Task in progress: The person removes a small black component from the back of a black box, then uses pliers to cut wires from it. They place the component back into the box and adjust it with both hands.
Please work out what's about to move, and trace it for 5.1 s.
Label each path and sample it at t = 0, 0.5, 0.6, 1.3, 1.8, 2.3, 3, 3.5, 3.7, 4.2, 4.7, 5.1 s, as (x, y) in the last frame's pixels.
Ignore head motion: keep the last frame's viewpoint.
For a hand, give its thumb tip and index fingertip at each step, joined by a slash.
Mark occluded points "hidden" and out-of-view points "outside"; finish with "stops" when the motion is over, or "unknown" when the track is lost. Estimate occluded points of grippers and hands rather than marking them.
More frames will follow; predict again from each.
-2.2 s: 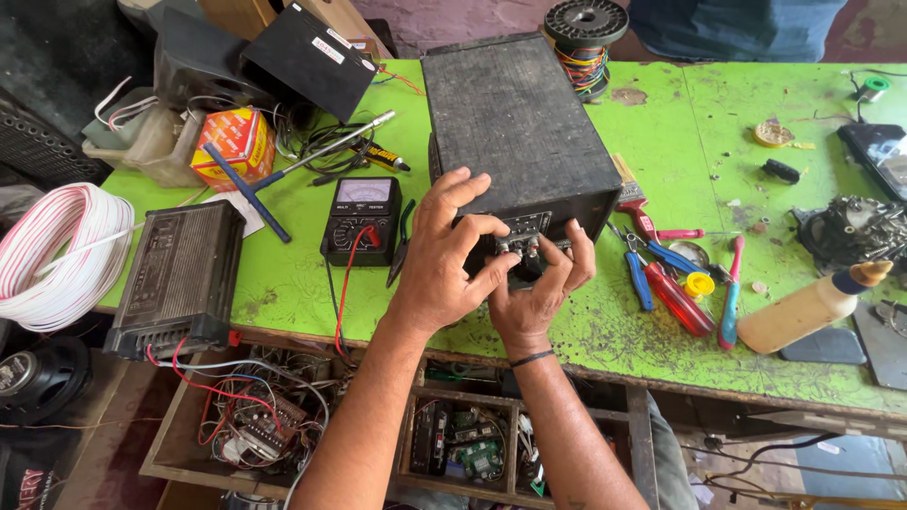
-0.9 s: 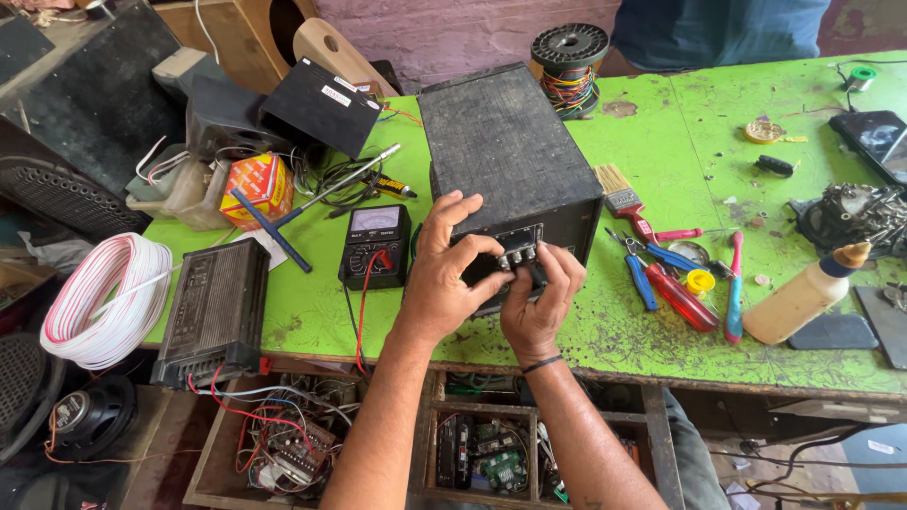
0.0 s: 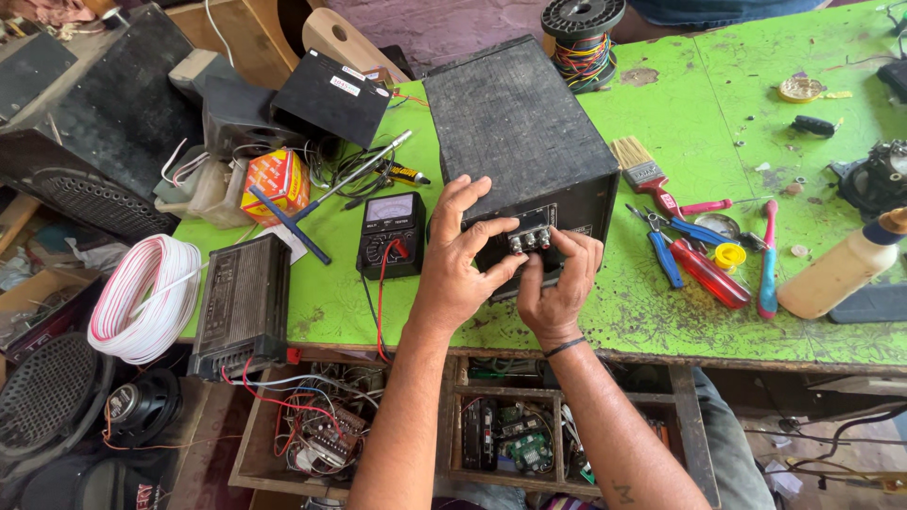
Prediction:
small black RCA socket block: (530, 239) (527, 234) (522, 237) (531, 255) stops
left hand: (521, 259)/(514, 223) (525, 258)/(509, 224) (523, 263)/(505, 232) (516, 246)/(508, 235) (526, 251)/(513, 243) (526, 251)/(512, 246) (526, 251)/(513, 245) (514, 246)/(514, 242) stops
right hand: (537, 254)/(552, 231) (522, 258)/(550, 227) (515, 264)/(549, 230) (522, 262)/(551, 236) stops

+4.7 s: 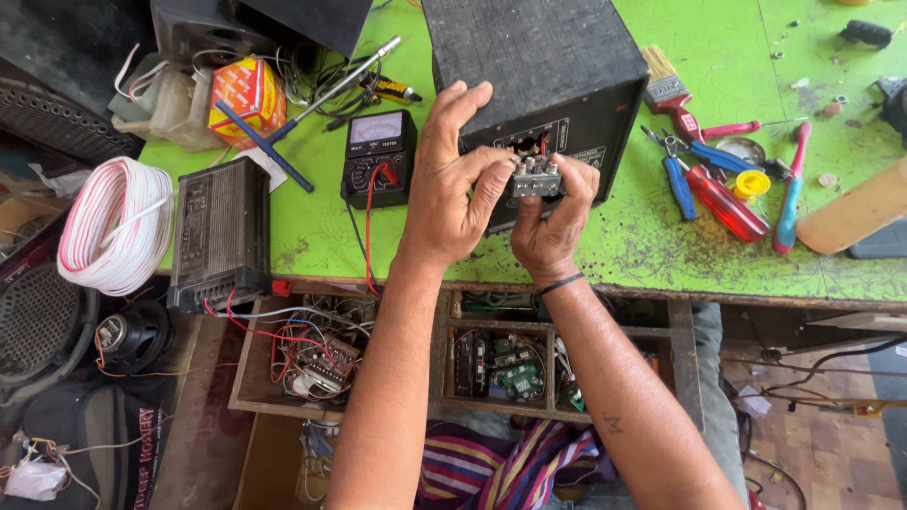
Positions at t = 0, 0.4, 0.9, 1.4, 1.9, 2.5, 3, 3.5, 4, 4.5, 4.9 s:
small black RCA socket block: (536, 180) (535, 181) (537, 179) (539, 178) (539, 177) (538, 174) (540, 172) (536, 164) (547, 155) (554, 148) (560, 142)
left hand: (515, 164)/(514, 159) (512, 162)/(512, 161) (512, 166)/(513, 162) (530, 199)/(514, 162) (502, 187)/(516, 156) (498, 175)/(516, 154) (522, 188)/(517, 156) (515, 191)/(523, 146) (526, 181)/(527, 140) (521, 165)/(530, 126) (547, 160)/(506, 114)
right hand: (525, 187)/(559, 157) (524, 187)/(560, 159) (527, 188)/(561, 159) (528, 189)/(564, 163) (530, 183)/(564, 155) (528, 180)/(563, 153) (538, 181)/(566, 155) (533, 193)/(570, 150) (541, 188)/(582, 148) (536, 172)/(582, 143) (555, 160)/(583, 143)

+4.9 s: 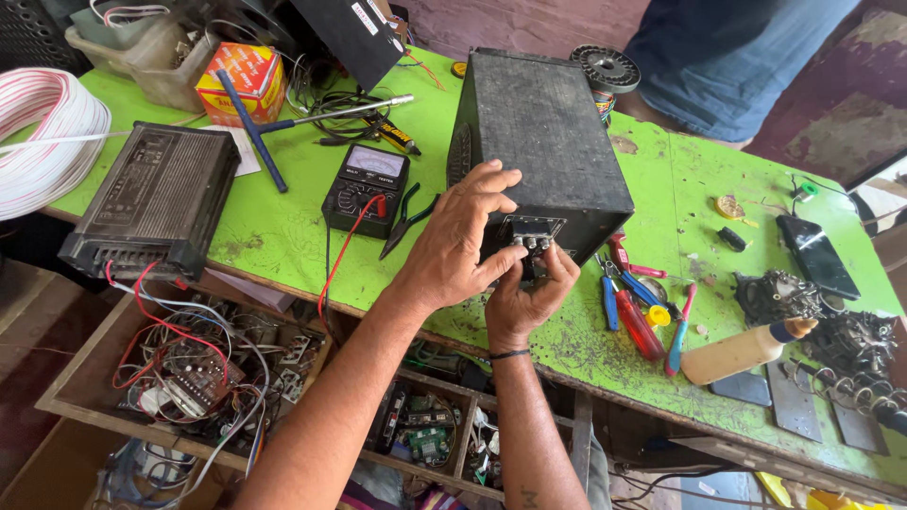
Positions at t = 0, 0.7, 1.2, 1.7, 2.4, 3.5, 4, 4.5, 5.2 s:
left hand: (523, 252)/(509, 205) (530, 256)/(516, 229) (530, 246)/(513, 226) (530, 245)/(513, 225) (531, 257)/(518, 236) (533, 253)/(514, 204) (539, 254)/(511, 180) (535, 256)/(516, 185) (534, 253)/(523, 189)
right hand: (518, 253)/(545, 248) (529, 258)/(563, 250) (513, 255)/(530, 250) (527, 259)/(535, 251) (527, 256)/(551, 238) (541, 255)/(550, 238) (543, 256)/(547, 245) (542, 254)/(548, 243) (512, 285)/(550, 253)

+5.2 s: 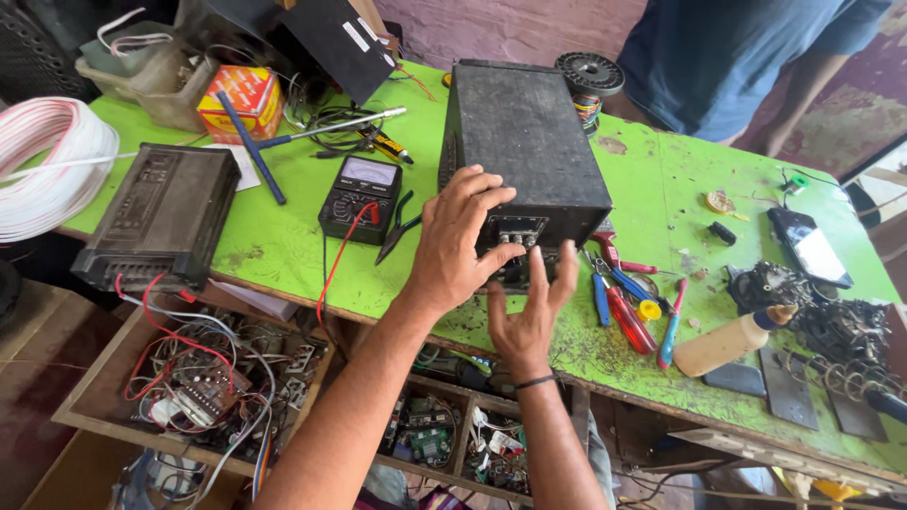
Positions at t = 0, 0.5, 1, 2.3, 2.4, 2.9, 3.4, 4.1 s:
right hand: (506, 285)/(540, 252) (506, 282)/(540, 252) (521, 280)/(549, 255) (541, 278)/(526, 272) (541, 278)/(526, 272) (546, 271)/(540, 261) unknown

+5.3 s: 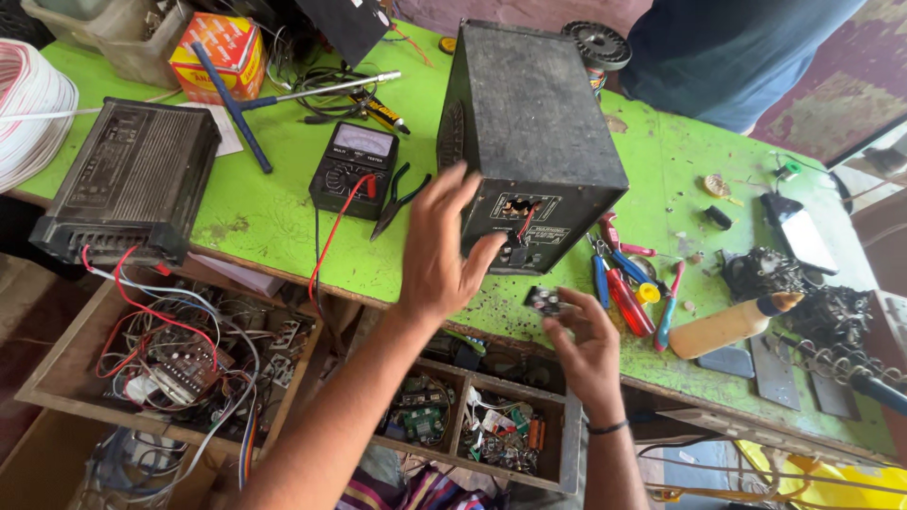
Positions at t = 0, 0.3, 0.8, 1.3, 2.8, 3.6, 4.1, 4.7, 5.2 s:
small black RCA socket block: (543, 300) (512, 299) (508, 307) (507, 307) (509, 306) (511, 306) (512, 304) (513, 307) (511, 314)
left hand: (498, 236)/(479, 193) (512, 332)/(513, 277) (500, 327)/(508, 291) (503, 329)/(507, 293) (501, 326)/(508, 288) (504, 327)/(511, 289) (505, 326)/(511, 288) (507, 333)/(513, 281) (504, 334)/(503, 298)
right hand: (547, 321)/(560, 289) (514, 320)/(524, 285) (514, 329)/(523, 293) (513, 329)/(522, 293) (510, 326)/(525, 292) (512, 327)/(529, 294) (514, 323)/(529, 289) (518, 323)/(528, 294) (529, 329)/(526, 302)

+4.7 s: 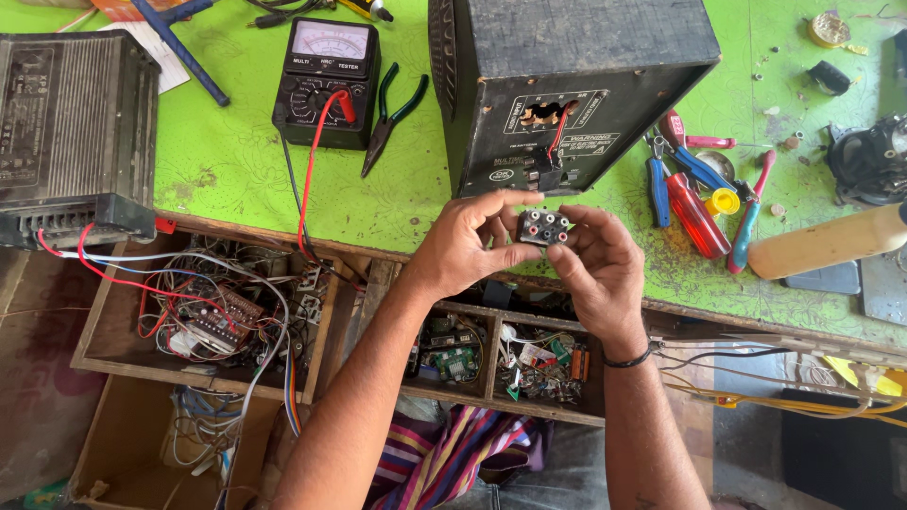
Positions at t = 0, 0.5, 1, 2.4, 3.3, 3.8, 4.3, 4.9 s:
small black RCA socket block: (544, 228) (543, 237) (540, 236) (541, 223) (507, 223) (522, 261) stops
blue-handled cutting pliers: (670, 169) (670, 169) (670, 169) (670, 169) (670, 169) (580, 324) (559, 312) (556, 310)
left hand: (538, 261)/(542, 196) (536, 261)/(532, 219) (534, 258)/(524, 225) (553, 258)/(546, 202) (544, 260)/(517, 190) (544, 291)/(525, 237) (538, 287)/(529, 240) (534, 287)/(528, 239)
right hand: (551, 247)/(563, 210) (565, 254)/(560, 219) (565, 249)/(562, 217) (629, 243)/(640, 234) (693, 193)/(760, 163) (563, 340)/(608, 291) (549, 331)/(578, 282) (547, 327)/(581, 277)

